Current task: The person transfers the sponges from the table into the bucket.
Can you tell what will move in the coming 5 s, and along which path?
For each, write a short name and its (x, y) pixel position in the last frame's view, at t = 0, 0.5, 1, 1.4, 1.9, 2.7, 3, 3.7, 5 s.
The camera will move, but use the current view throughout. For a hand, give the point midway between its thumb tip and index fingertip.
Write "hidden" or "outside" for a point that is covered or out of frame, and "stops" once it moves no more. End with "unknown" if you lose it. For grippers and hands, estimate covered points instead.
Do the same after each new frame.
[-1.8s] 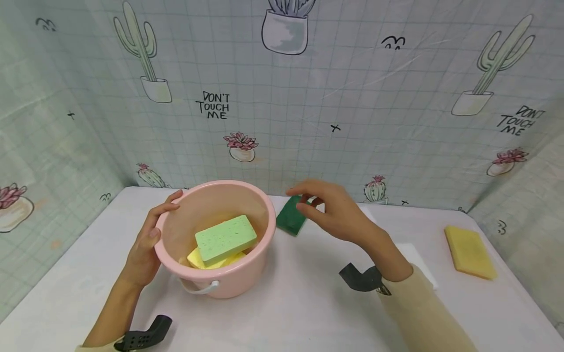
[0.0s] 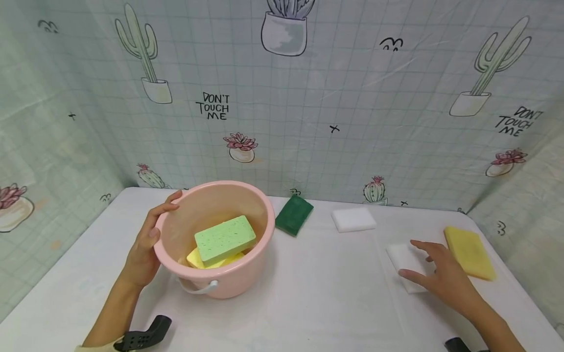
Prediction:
white rectangular sponge: (412, 267) (409, 266) (397, 264) (393, 265) (392, 263) (374, 246) (366, 237) (334, 219) (232, 210)
right hand: (405, 258) (409, 267) (404, 269) (406, 274) (406, 270) (388, 250) (379, 241) (351, 225) (250, 203)

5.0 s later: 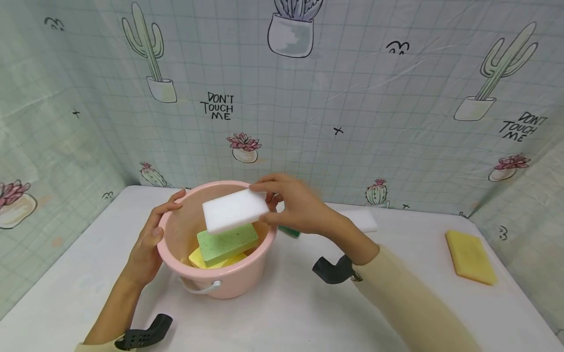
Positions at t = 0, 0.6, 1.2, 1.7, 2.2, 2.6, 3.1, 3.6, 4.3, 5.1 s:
white rectangular sponge: (236, 210) (217, 215) (213, 213) (220, 227) stops
right hand: (254, 204) (234, 206) (230, 206) (245, 198) (279, 198) (316, 206) (358, 213) (380, 213) (377, 223) (367, 221)

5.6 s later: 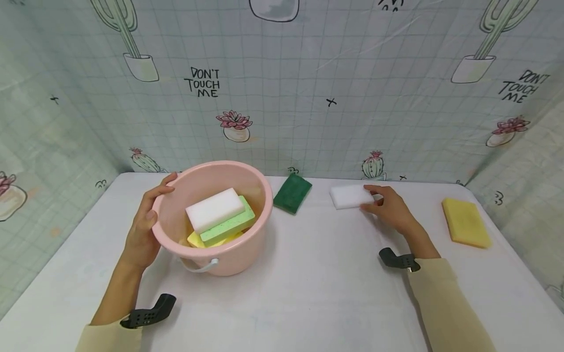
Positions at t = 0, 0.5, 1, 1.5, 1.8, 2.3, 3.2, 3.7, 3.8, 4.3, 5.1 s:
white rectangular sponge: (352, 196) (349, 193) (349, 192) (347, 181) (343, 177) (322, 169) (238, 194) (226, 217) (226, 218) (221, 225) (228, 225)
right hand: (363, 197) (359, 194) (362, 197) (361, 187) (360, 184) (343, 178) (261, 190) (242, 204) (241, 206) (231, 217) (260, 186)

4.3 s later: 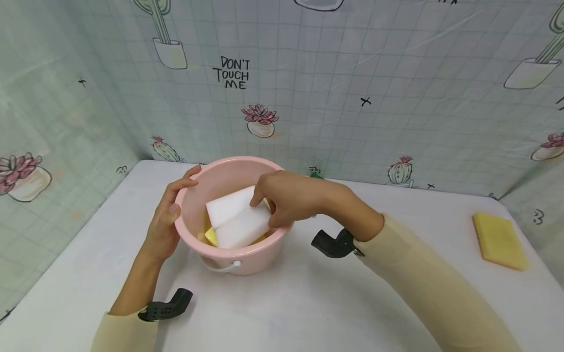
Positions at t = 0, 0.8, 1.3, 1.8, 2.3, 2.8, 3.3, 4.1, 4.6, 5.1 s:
dark green scouring sponge: (316, 176) (316, 176) (316, 176) (316, 176) (322, 198) (322, 204) (323, 208) (320, 208) (320, 208) (323, 201)
right hand: (257, 218) (291, 189) (326, 180) (329, 185) (328, 188) (327, 194) (326, 202) (325, 207) (324, 209) (329, 200)

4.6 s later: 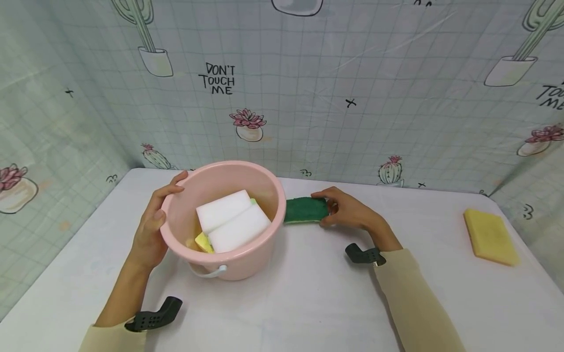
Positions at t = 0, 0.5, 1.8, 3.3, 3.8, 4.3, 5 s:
dark green scouring sponge: (307, 209) (308, 201) (282, 168) (216, 210) (220, 210) stops
right hand: (315, 210) (318, 202) (301, 167) (225, 198) (234, 190) (310, 174) (378, 202)

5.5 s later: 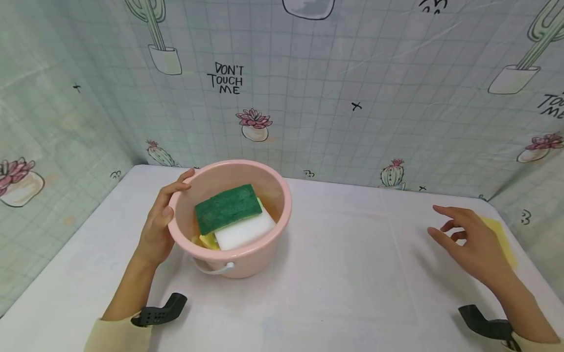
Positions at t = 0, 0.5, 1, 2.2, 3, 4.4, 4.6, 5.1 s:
yellow sponge: (499, 238) (499, 238) (488, 236) (480, 237) (464, 223) (383, 186) (371, 182) (329, 167)
right hand: (430, 221) (448, 223) (481, 227) (493, 249) (481, 234) (398, 189) (384, 185) (344, 179)

